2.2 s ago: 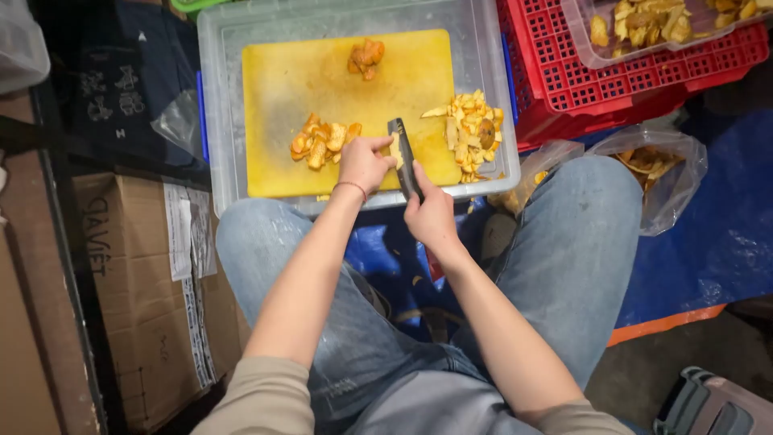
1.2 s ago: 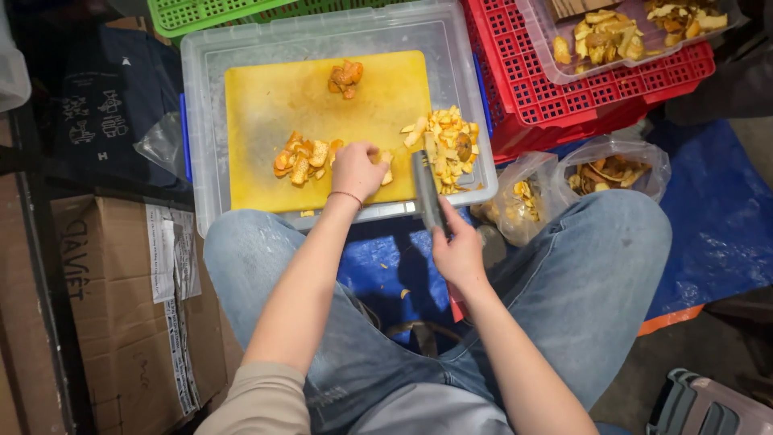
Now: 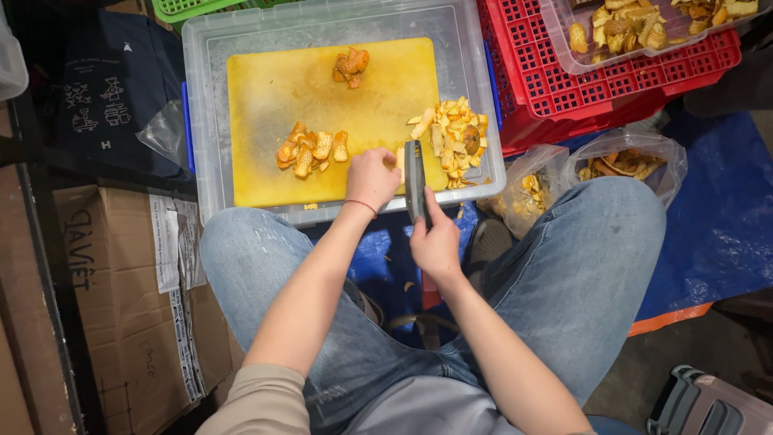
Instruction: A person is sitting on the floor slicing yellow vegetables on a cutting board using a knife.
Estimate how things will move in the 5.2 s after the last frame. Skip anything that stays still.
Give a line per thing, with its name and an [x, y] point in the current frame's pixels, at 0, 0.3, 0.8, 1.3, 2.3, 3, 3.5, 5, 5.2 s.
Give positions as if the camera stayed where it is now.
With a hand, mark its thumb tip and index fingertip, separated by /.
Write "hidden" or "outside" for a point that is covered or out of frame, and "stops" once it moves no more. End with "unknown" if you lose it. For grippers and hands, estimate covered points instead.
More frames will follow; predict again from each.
knife with red handle: [417, 193] [419, 195] [417, 191] [416, 190] [414, 189] [428, 189] [416, 190] [398, 191] [396, 194]
pale yellow vegetable piece: [400, 163] [401, 163] [399, 163] [399, 161] [400, 161] [398, 161] [396, 167] [384, 174] [381, 176]
left hand: [395, 170]/[393, 161] [389, 169]/[394, 151] [390, 171]/[396, 151] [392, 167]/[394, 149] [224, 203]/[253, 190] [395, 169]/[394, 146] [385, 166]/[383, 164] [376, 169]/[359, 163] [375, 169]/[359, 162]
right hand: [419, 222]/[426, 189] [425, 224]/[430, 192] [420, 220]/[428, 188] [414, 217]/[423, 186] [418, 218]/[424, 182] [439, 219]/[439, 184] [420, 219]/[424, 187] [409, 222]/[408, 188] [407, 223]/[406, 189]

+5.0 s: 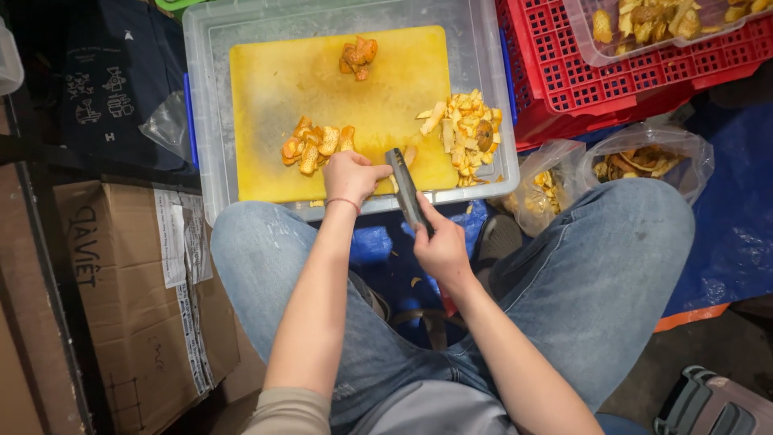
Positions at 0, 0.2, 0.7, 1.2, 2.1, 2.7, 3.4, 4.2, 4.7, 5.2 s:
knife with red handle: [408, 199] [406, 202] [461, 183] [502, 186] [429, 203] [425, 196] [425, 193] [418, 192] stops
pale yellow vegetable piece: [394, 179] [390, 180] [426, 158] [407, 176] [407, 170] [406, 164] [406, 165] [398, 166] stops
left hand: [385, 175]/[369, 168] [385, 176]/[369, 168] [443, 162]/[436, 158] [441, 127]/[435, 111] [405, 183]/[405, 160] [405, 183]/[401, 165] [397, 177]/[389, 158] [398, 180]/[393, 157] stops
right hand: [420, 231]/[419, 195] [417, 232]/[417, 196] [471, 221]/[474, 183] [504, 218]/[512, 180] [436, 233]/[440, 198] [427, 224]/[434, 189] [428, 219]/[434, 184] [426, 223]/[427, 187] stops

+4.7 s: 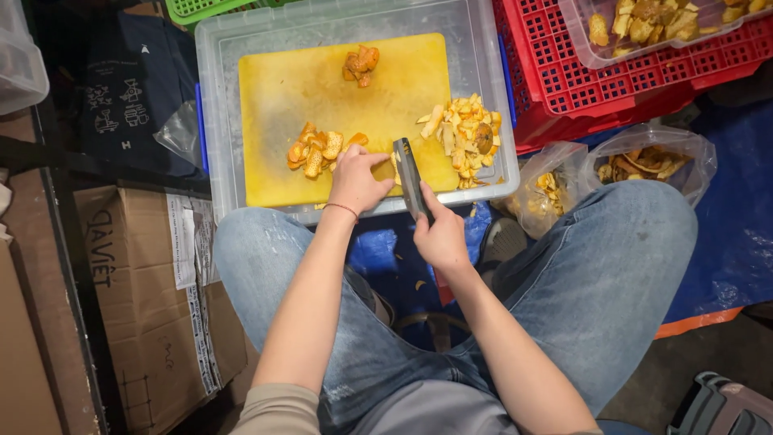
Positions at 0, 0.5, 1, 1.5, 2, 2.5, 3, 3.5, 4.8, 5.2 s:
knife with red handle: [412, 188] [411, 190] [409, 191] [403, 180] [402, 168] [400, 166] [400, 165] [398, 172] [490, 186] [485, 182]
left hand: [393, 183]/[387, 159] [394, 183]/[387, 157] [392, 184]/[388, 158] [396, 183]/[388, 158] [399, 178]/[381, 145] [395, 172]/[386, 146] [399, 173]/[392, 159] [395, 172]/[395, 173] [448, 133]/[450, 128] [423, 135]/[428, 126]
right hand: [421, 219]/[422, 183] [421, 219]/[420, 185] [421, 221]/[421, 187] [417, 231]/[415, 190] [420, 214]/[415, 172] [424, 216]/[414, 173] [423, 214]/[413, 172] [417, 216]/[411, 176] [502, 226]/[503, 187] [493, 220]/[496, 180]

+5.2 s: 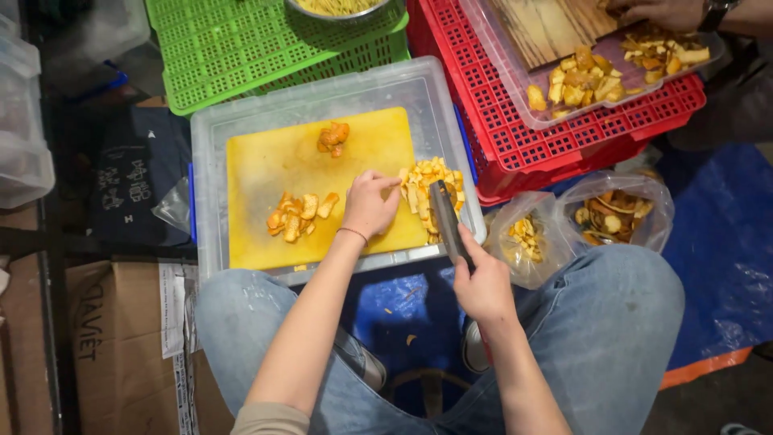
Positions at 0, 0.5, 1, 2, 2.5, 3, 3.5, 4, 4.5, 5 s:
knife with red handle: [449, 230] [415, 229] [393, 215] [401, 223] [403, 223] [377, 223] [386, 234] [376, 227] [405, 247] [389, 237]
curved yellow vegetable piece: hidden hidden hidden hidden [366, 187] [348, 210] [372, 222] [371, 224] stops
left hand: [395, 191]/[400, 184] [363, 214]/[367, 208] [341, 228]/[336, 216] [328, 154]/[327, 146] [347, 177]/[346, 171] [337, 223]/[335, 212] [367, 223]/[361, 221] [364, 227]/[362, 226] [362, 228]/[350, 225] [369, 234]/[359, 227]
right hand: [460, 263]/[459, 227] [424, 264]/[423, 227] [402, 247]/[399, 211] [411, 257]/[409, 222] [414, 261]/[412, 224] [393, 252]/[384, 221] [409, 291]/[398, 248] [400, 285]/[390, 238] [421, 290]/[417, 249] [415, 291]/[405, 251]

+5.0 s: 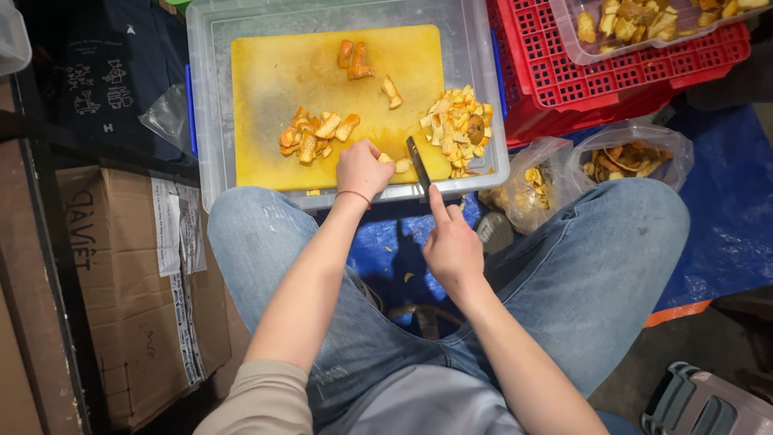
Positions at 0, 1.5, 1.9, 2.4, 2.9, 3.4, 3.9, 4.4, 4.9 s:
knife with red handle: [420, 170] [441, 167] [421, 184] [421, 187] [416, 184] [415, 180] [415, 188] [414, 185] [411, 177]
left hand: [390, 166]/[379, 159] [393, 163]/[388, 152] stops
right hand: [443, 229]/[435, 187] [457, 213]/[453, 173] [430, 223]/[433, 183] [433, 224]/[433, 187] [424, 222]/[426, 186] [421, 217]/[423, 181] [427, 219]/[426, 188] [425, 214]/[424, 183] [422, 212]/[420, 174]

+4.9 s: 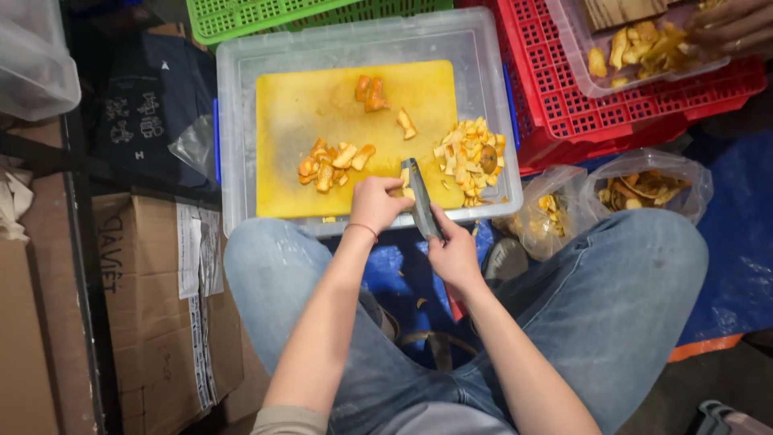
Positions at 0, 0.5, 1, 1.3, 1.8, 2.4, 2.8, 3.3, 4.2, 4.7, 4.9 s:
knife with red handle: [422, 207] [418, 209] [417, 212] [417, 212] [414, 212] [410, 203] [412, 214] [457, 194] [441, 219] [434, 209] [424, 209]
curved yellow vegetable piece: [407, 186] [403, 189] [403, 192] [404, 186] [401, 187] [403, 185] [399, 187] [411, 203] [406, 189] [403, 185] [402, 183]
left hand: [412, 202]/[401, 182] [404, 199]/[401, 188] [403, 199]/[399, 189] [401, 195]/[397, 183] [398, 195]/[394, 185] [397, 190]/[395, 183] [396, 191]/[392, 171] [399, 152]/[395, 148] [391, 191]/[388, 186] [399, 189]/[398, 176] [400, 191]/[398, 176]
right hand: [432, 241]/[431, 203] [430, 244]/[428, 207] [428, 249]/[426, 213] [427, 250]/[425, 212] [427, 243]/[422, 207] [422, 237]/[420, 202] [429, 246]/[423, 212] [461, 234]/[468, 194] [454, 255]/[454, 214] [443, 247]/[444, 210] [433, 246]/[435, 210]

